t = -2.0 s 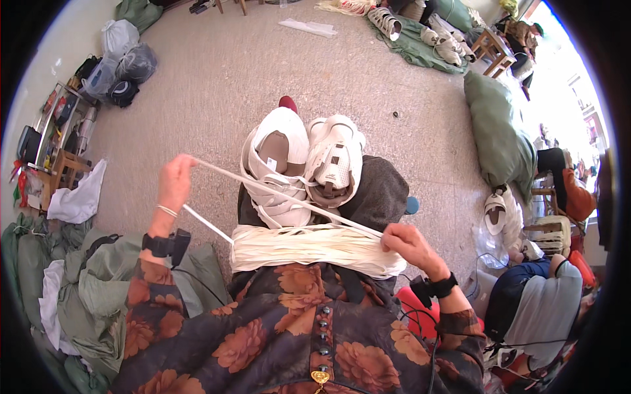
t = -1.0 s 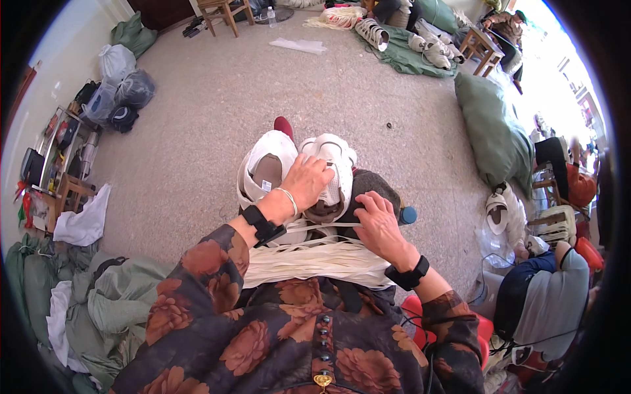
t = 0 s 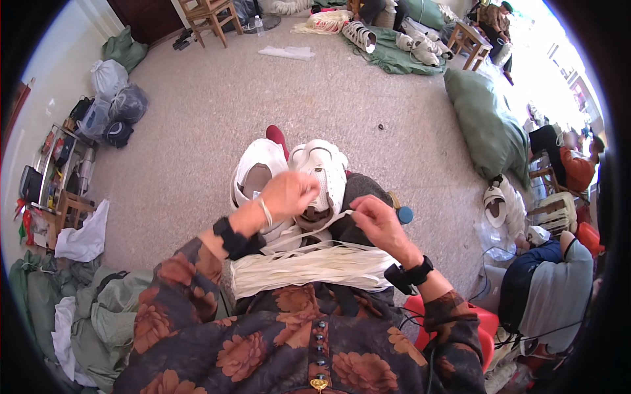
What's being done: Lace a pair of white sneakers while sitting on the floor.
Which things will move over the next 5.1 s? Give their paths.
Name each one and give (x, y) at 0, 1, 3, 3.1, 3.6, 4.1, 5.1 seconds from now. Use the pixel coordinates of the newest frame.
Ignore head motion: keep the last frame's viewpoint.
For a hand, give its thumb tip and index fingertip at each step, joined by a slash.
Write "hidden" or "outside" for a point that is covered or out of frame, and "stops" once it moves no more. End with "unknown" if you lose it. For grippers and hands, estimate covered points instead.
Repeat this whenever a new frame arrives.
white shoelace: (314, 232) (306, 236) (332, 218) (337, 218) (341, 242) (340, 238) (337, 228)
left hand: (315, 192)/(314, 189) (312, 160)/(304, 167) (321, 209)/(322, 203) (331, 222)/(331, 228) (336, 219)/(327, 208) (336, 206)/(334, 201) (339, 203)/(337, 199)
right hand: (354, 214)/(359, 217) (331, 212)/(338, 212) (340, 213)/(345, 220) (346, 216)/(349, 224) (366, 197)/(368, 211) (348, 201)/(347, 201) (347, 194)/(350, 194)

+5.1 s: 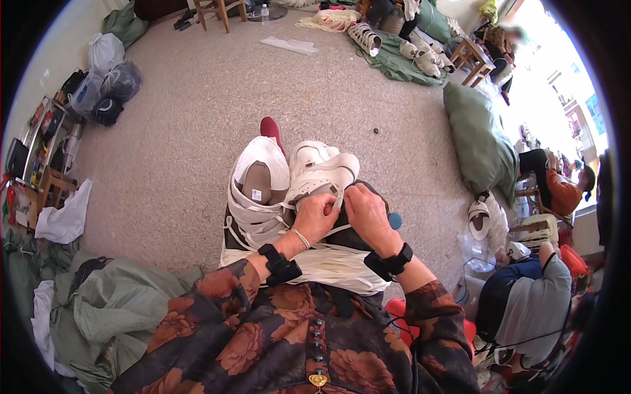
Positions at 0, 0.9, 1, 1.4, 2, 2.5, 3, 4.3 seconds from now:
white shoelace: (335, 230) (330, 236) (330, 236) (328, 231) (371, 205) (359, 214) (359, 203) (340, 196)
left hand: (339, 206)/(337, 201) (326, 203)/(329, 201) (327, 202)/(329, 202) (306, 171)/(305, 185) (325, 244)/(334, 246) (325, 230)/(325, 239) (343, 223)/(341, 226) (336, 191)/(333, 191)
right hand: (348, 197)/(351, 197) (340, 203)/(349, 207) (341, 207)/(348, 209) (342, 203)/(348, 196) (422, 189)/(413, 176) (373, 221)/(370, 232) (354, 230)/(349, 233) (341, 196)/(338, 195)

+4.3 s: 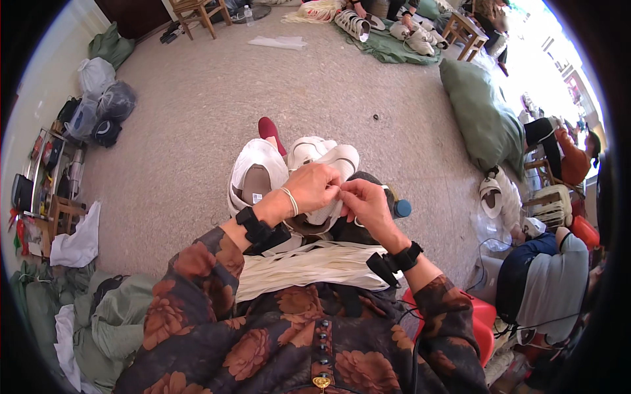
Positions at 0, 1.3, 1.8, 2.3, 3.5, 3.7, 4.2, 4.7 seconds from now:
white shoelace: (340, 191) (339, 195) (334, 191) (332, 190) (340, 187) (334, 189) (338, 188) (369, 186)
white sneaker upper: (325, 189) (327, 191) (323, 192) (322, 192) (318, 190) (311, 194) (314, 190) (324, 189)
left hand: (335, 187)/(332, 187) (326, 196)/(339, 187) (330, 189)/(340, 179) (330, 187)/(338, 180) (315, 172)/(323, 163) (313, 177)/(319, 172) (307, 157)/(314, 161) (325, 166)/(322, 168)
right hand: (341, 191)/(339, 190) (344, 190)/(343, 195) (341, 191)/(340, 199) (339, 191)/(338, 197) (325, 139)/(327, 138) (318, 128)/(321, 128) (399, 108)/(390, 101) (434, 187)/(429, 188)

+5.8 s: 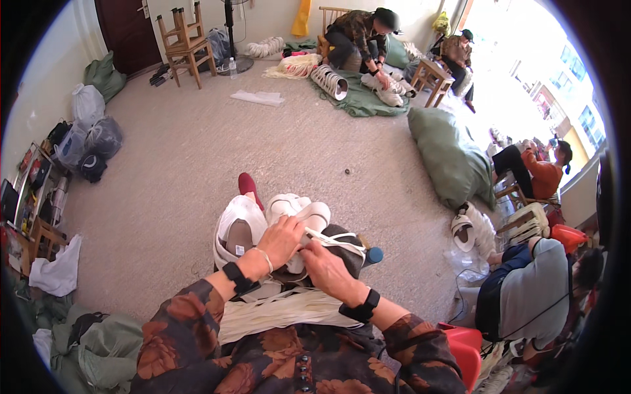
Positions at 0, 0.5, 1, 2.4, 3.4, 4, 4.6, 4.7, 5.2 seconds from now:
white shoelace: (330, 241) (346, 241) (310, 236) (316, 242) (309, 241) (295, 227) (309, 246) (320, 266) (312, 244)
white sneaker upper: (303, 239) (300, 239) (301, 240) (293, 238) (292, 239) (301, 237) (290, 233) stops
left hand: (300, 239)/(298, 233) (294, 233)/(292, 231) (294, 232)/(294, 229) (284, 276)/(286, 273) (270, 256)/(272, 255) (308, 261)/(288, 223) (319, 270)/(311, 241) (320, 282)/(320, 267) (313, 279)/(314, 276)
right hand: (308, 263)/(303, 254) (299, 237)/(304, 238) (304, 284)/(309, 285) (290, 253)/(288, 251) (281, 260)/(278, 256) (301, 239)/(298, 237) (312, 314)/(294, 302) (416, 211)/(401, 204) (314, 228)/(311, 218)

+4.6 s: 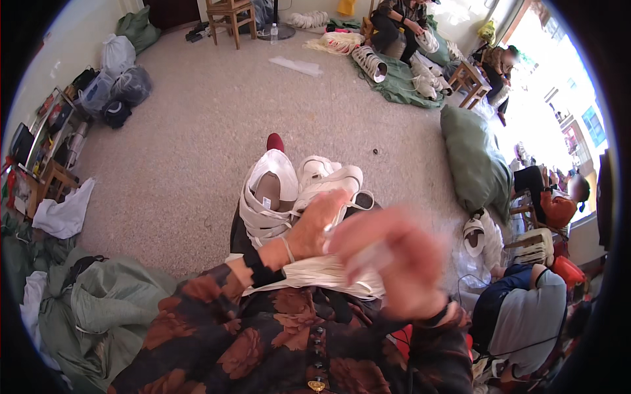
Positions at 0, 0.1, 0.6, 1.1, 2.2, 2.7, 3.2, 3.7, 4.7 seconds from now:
white shoelace: (357, 202) (363, 224) (346, 209) (352, 214) (349, 208) (353, 211) (318, 234) (322, 237) (332, 212)
left hand: (349, 236)/(348, 205) (349, 246)/(353, 232) (340, 244)/(342, 241) (343, 237)/(338, 237) (346, 231)/(339, 232) (349, 222)/(343, 234) (277, 275)/(279, 291) (311, 287)/(312, 297) (324, 216)/(322, 213)
right hand: (379, 254)/(361, 238) (475, 180)/(462, 171) (350, 194)/(350, 184) (353, 180)/(351, 180) (362, 216)/(363, 216) (355, 180)/(361, 178) (344, 183)/(351, 177) (346, 203)/(350, 200) (357, 207)/(360, 206)

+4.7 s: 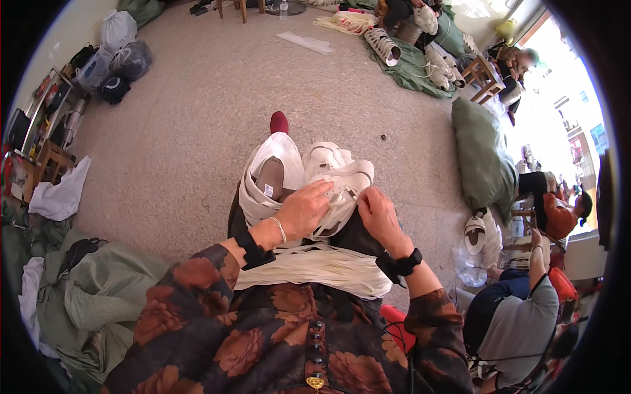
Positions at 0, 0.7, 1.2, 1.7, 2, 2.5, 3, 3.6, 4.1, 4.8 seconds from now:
white shoelace: (335, 205) (331, 205) (334, 197) (332, 199) (333, 196) (333, 198) (334, 198) (333, 216) (322, 233) (360, 235)
left hand: (326, 209)/(324, 205) (322, 211)/(319, 209) (323, 214)/(318, 212) (322, 213)/(319, 212) (324, 213)/(320, 211) (323, 214)/(320, 212) (324, 211)/(322, 208) (328, 244)/(329, 257) (272, 275)/(277, 291) (336, 296)/(338, 302)
right hand: (362, 200)/(365, 199) (350, 183)/(353, 184) (358, 182)/(358, 183) (349, 183)/(352, 186) (359, 174)/(357, 178) (351, 181)/(353, 182) (362, 179)/(357, 173) (359, 196)/(361, 194) (345, 164)/(357, 161) (343, 216)/(351, 206)

